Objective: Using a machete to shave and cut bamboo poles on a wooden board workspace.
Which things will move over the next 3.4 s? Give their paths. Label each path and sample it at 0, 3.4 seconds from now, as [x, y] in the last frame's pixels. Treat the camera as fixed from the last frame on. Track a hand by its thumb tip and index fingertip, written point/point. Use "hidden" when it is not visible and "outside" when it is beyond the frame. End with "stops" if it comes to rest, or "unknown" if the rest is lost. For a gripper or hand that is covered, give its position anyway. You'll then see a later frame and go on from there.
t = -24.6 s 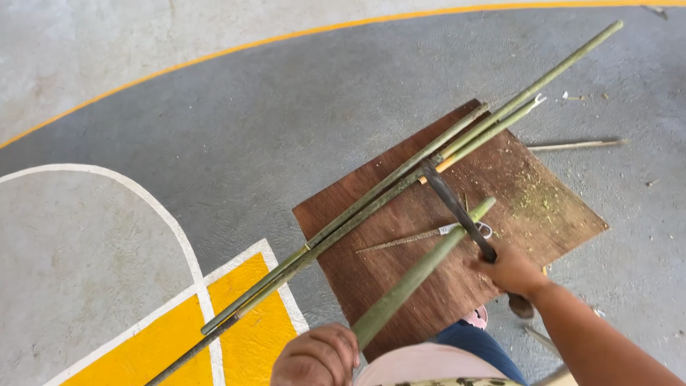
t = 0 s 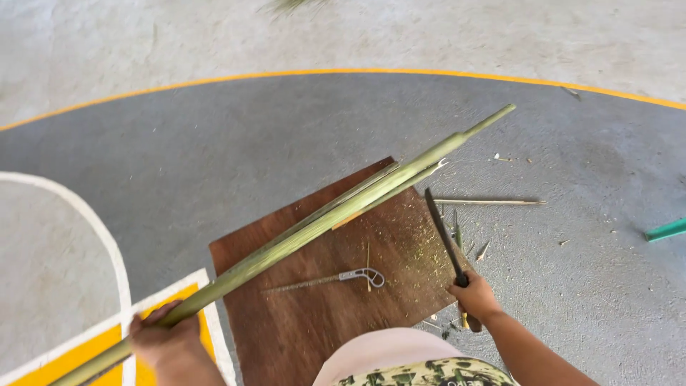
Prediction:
machete with dark handle: [450, 255] [492, 237]
right hand: [448, 289]/[455, 288] [478, 264]/[500, 230]

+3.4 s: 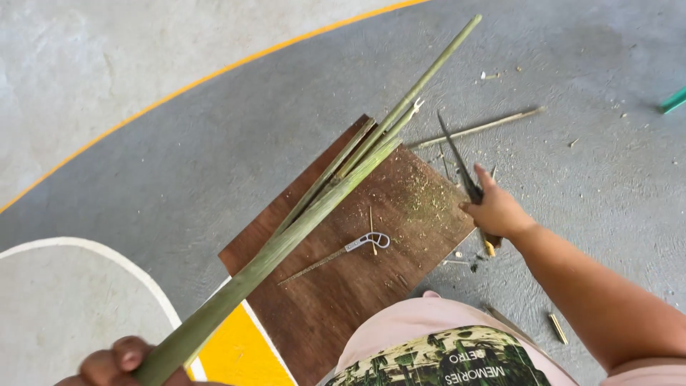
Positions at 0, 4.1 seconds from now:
machete with dark handle: [468, 182] [331, 246]
right hand: [461, 215]/[475, 172] [380, 258]/[382, 252]

